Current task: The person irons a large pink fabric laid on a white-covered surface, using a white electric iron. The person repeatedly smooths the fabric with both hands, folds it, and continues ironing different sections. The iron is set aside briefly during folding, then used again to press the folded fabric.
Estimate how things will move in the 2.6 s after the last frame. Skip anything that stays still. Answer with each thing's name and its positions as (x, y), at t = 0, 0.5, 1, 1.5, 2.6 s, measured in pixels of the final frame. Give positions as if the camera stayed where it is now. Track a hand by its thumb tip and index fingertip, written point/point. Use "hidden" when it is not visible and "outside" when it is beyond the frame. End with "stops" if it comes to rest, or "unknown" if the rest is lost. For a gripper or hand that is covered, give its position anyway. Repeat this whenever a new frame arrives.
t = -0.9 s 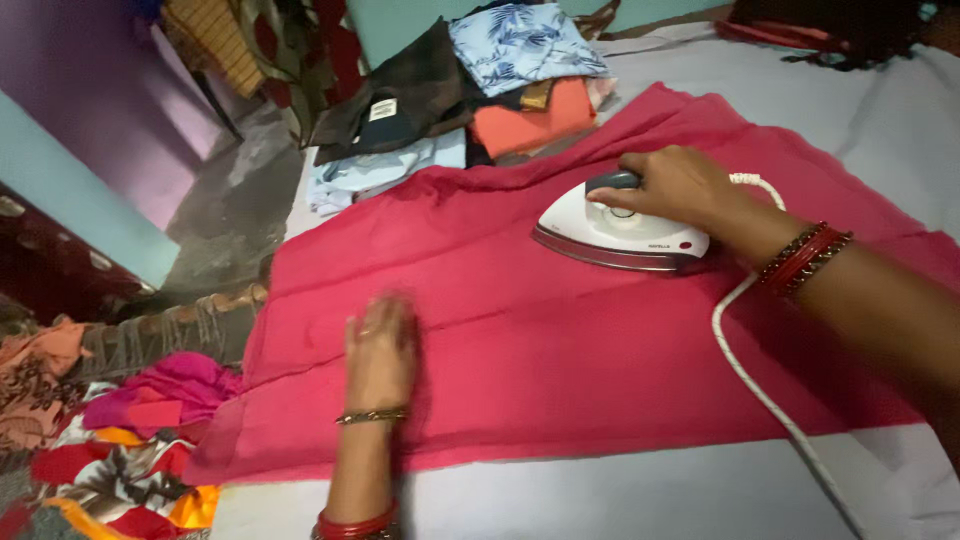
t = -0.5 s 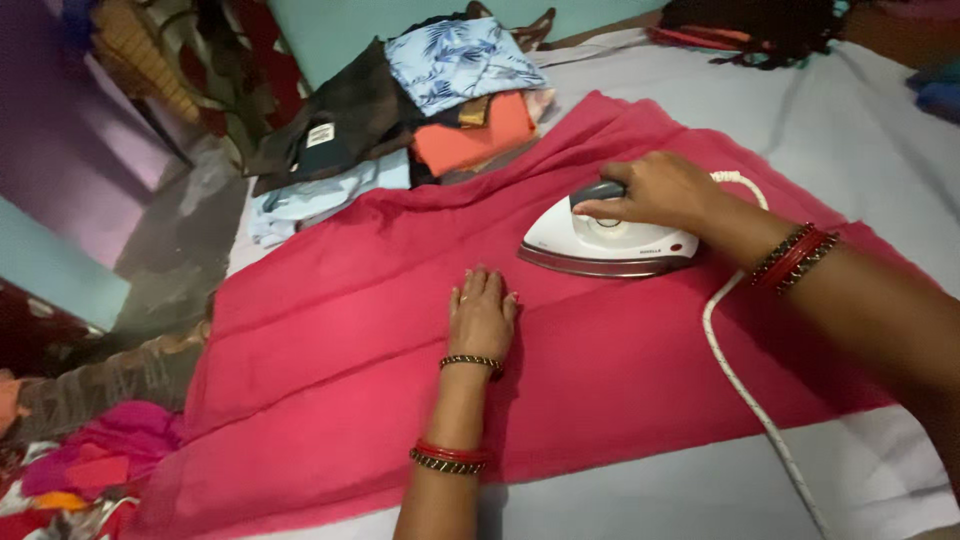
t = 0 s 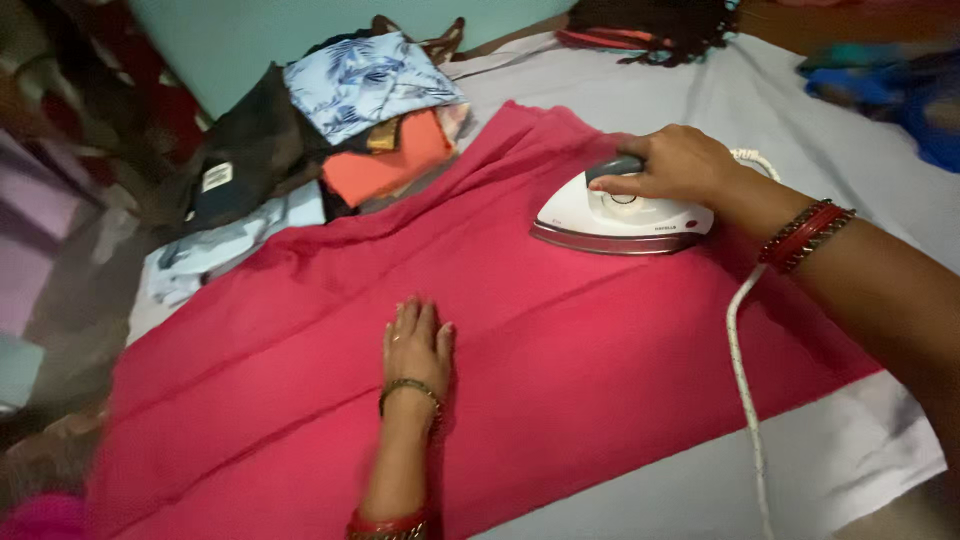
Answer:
white electric iron: (622, 210) (675, 176) (628, 162) (622, 151) (493, 241)
left hand: (448, 323)/(426, 301) (445, 323)/(426, 300) (446, 318)/(423, 297) (444, 316)/(418, 298) (446, 319)/(399, 305)
right hand: (595, 190)/(608, 150) (656, 151)/(685, 132) (600, 134)/(638, 123) (601, 108)/(644, 118) (462, 231)/(486, 201)

